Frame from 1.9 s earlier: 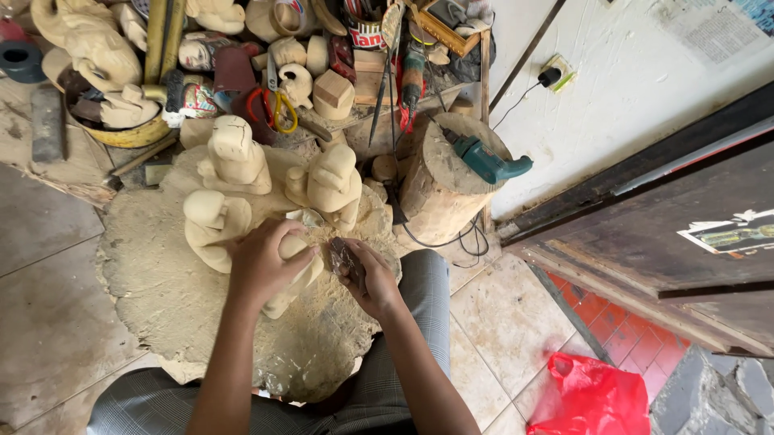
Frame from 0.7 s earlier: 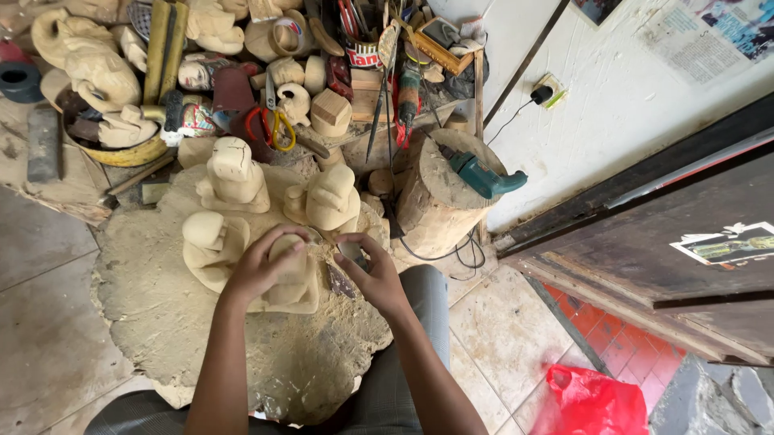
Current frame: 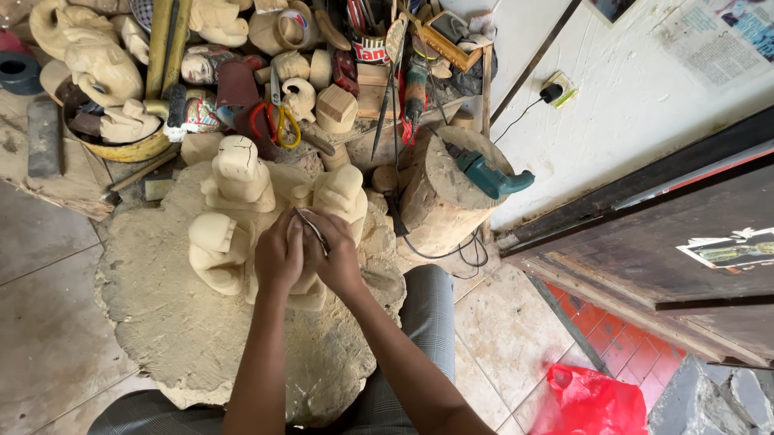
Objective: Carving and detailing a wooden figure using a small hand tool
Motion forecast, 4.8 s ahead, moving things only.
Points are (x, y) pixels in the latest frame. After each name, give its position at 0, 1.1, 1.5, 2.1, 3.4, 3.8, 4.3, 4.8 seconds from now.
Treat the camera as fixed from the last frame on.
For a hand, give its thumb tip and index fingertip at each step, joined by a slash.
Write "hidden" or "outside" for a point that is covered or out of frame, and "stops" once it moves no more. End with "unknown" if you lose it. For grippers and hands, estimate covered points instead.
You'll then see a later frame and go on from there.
pale carved wooden figure with smooth rounded head: (294, 275) (286, 299) (282, 289) (278, 289) (277, 283) stops
folded dark sandpaper with pale backing: (314, 232) (333, 262) (331, 258) (321, 251) (319, 251) (320, 252) (315, 249) (314, 247)
left hand: (297, 221)/(304, 213) (308, 258)/(297, 277) (326, 293)/(303, 269) (329, 291)/(304, 271) (326, 286)/(303, 269) stops
right hand: (307, 229)/(301, 215) (331, 265)/(328, 263) (337, 258)/(330, 259) (328, 262)/(319, 251) (326, 257)/(317, 247) (325, 261)/(317, 250) (322, 252)/(315, 242) (321, 255)/(315, 248)

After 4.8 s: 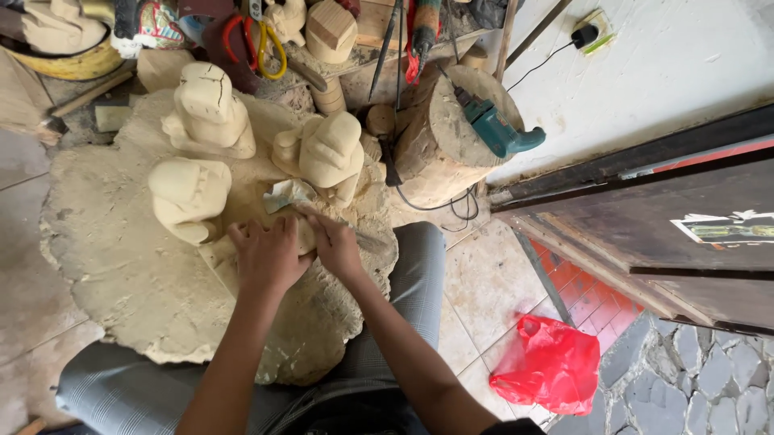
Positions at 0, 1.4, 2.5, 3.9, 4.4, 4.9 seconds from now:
pale carved wooden figure with smooth rounded head: (258, 247) (260, 247) (263, 244) (283, 257) (287, 248) (288, 236)
folded dark sandpaper with pale backing: (301, 211) (313, 225) (310, 216) (332, 247) (315, 220) (322, 218)
left hand: (312, 252)/(287, 235) (315, 251)/(287, 234) (312, 253)/(286, 233) (310, 263)/(279, 240) (309, 253)/(266, 233) (261, 208)/(270, 196)
right hand: (309, 221)/(302, 211) (319, 237)/(310, 219) (321, 229)/(311, 213) (341, 244)/(335, 235) (332, 223)/(315, 209) (341, 217)/(327, 204)

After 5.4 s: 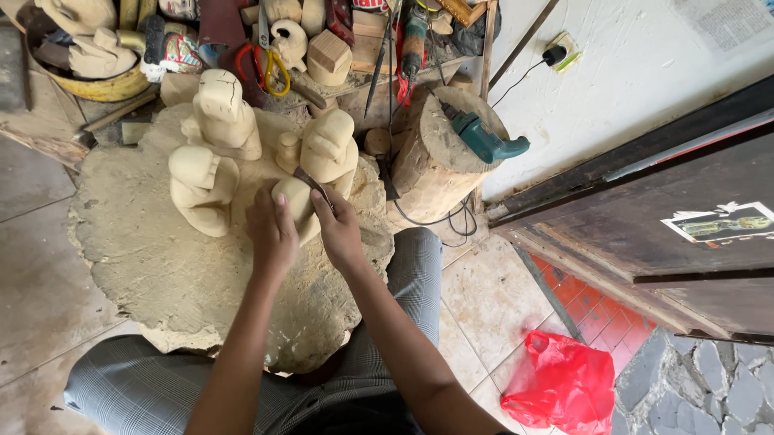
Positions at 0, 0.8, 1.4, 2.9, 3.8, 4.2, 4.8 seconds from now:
folded dark sandpaper with pale backing: (312, 186) (327, 187) (288, 185) (286, 176) (293, 175) (296, 171) (280, 173)
left hand: (278, 197)/(279, 186) (277, 182)/(298, 184) (267, 202)/(283, 199) stops
right hand: (314, 191)/(306, 179) (334, 184)/(330, 176) (297, 196)/(287, 179) (307, 203)/(296, 190) (313, 206)/(300, 187) (312, 205)/(298, 187) (300, 179)/(282, 171)

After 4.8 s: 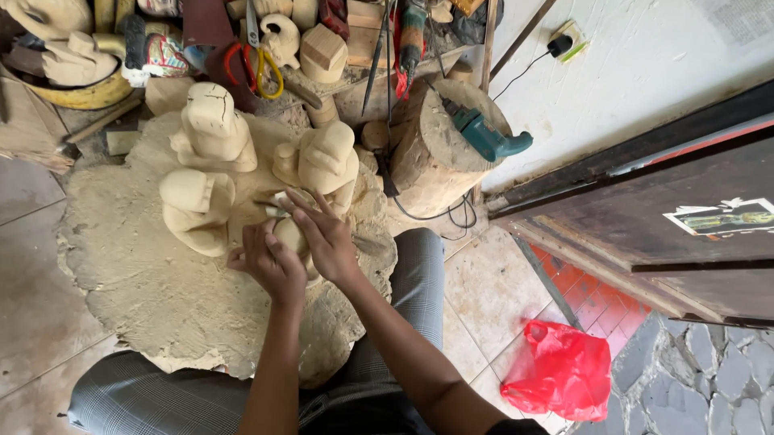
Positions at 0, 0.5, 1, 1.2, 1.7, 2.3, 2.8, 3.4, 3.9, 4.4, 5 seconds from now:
pale carved wooden figure with smooth rounded head: (290, 240) (289, 242) (291, 244) (291, 244) (292, 244) (294, 244) (295, 242) (294, 242) (296, 242) (301, 243) (288, 258)
folded dark sandpaper with pale backing: (277, 204) (264, 208) (286, 203) (285, 201) (276, 211) (299, 204) (289, 197) (290, 201) (306, 206) (324, 224) (341, 223)
left hand: (268, 235)/(280, 223) (264, 240)/(283, 224) (262, 243)/(281, 224) (265, 241)/(283, 227) (266, 238)/(283, 227) (269, 237)/(286, 225) (270, 236)/(287, 225) (270, 235)/(284, 224) (271, 236)/(286, 223) (271, 235)/(286, 227) (293, 233)/(290, 222)
right hand: (298, 210)/(280, 201) (300, 215)/(280, 203) (312, 232)/(295, 213) (304, 220)/(288, 205) (298, 212)/(286, 201) (319, 244)/(305, 223) (312, 221)/(297, 207) (314, 228)/(298, 213) (322, 246)/(308, 224) (336, 262)/(323, 248) (370, 223)/(357, 225)

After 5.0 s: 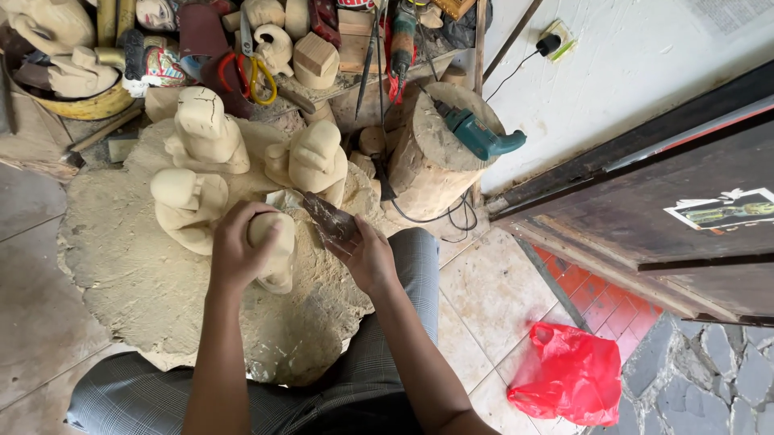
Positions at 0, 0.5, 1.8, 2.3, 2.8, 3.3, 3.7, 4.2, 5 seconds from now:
pale carved wooden figure with smooth rounded head: (273, 248) (279, 268) (274, 264) (274, 264) (274, 264) (271, 262) (262, 251) (259, 249) (259, 245)
folded dark sandpaper with pale backing: (329, 217) (314, 236) (335, 233) (326, 232) (296, 236) (297, 236) (307, 227) (288, 238) (265, 215)
left hand: (278, 224)/(277, 214) (288, 213)/(280, 217) (271, 206)/(288, 207) (267, 205)/(278, 200) (282, 206)/(274, 204) (277, 210)/(270, 210) (268, 219)/(272, 209) (271, 231)/(264, 217) (261, 229)/(260, 224)
right hand: (357, 217)/(345, 219) (334, 237)/(331, 222) (339, 239)/(335, 233) (328, 233)/(321, 220) (305, 240)/(290, 221) (293, 235)/(288, 225) (307, 232)/(310, 222) (288, 249)/(284, 246) (277, 238)/(264, 224)

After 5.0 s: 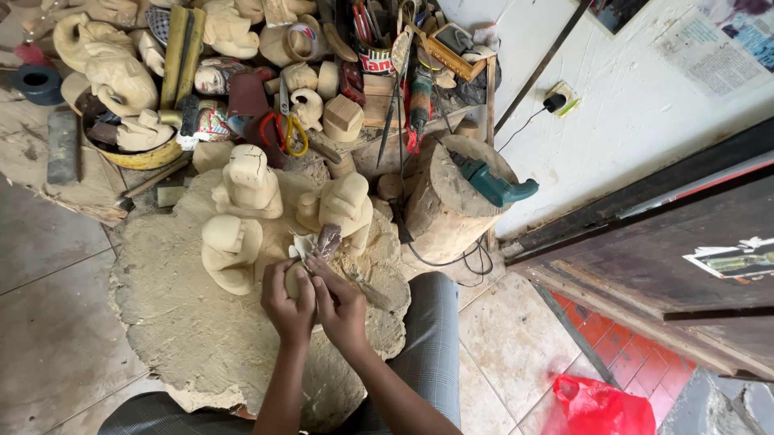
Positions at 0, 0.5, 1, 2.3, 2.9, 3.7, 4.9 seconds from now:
folded dark sandpaper with pale backing: (306, 256) (287, 245) (296, 240) (296, 239) (291, 242) (287, 243) (293, 242)
right hand: (316, 277)/(305, 264) (299, 254)/(284, 241) (305, 260)/(297, 238) (310, 258)/(293, 237) (306, 260)/(290, 241) (303, 255)/(290, 241) (309, 251)/(301, 241)

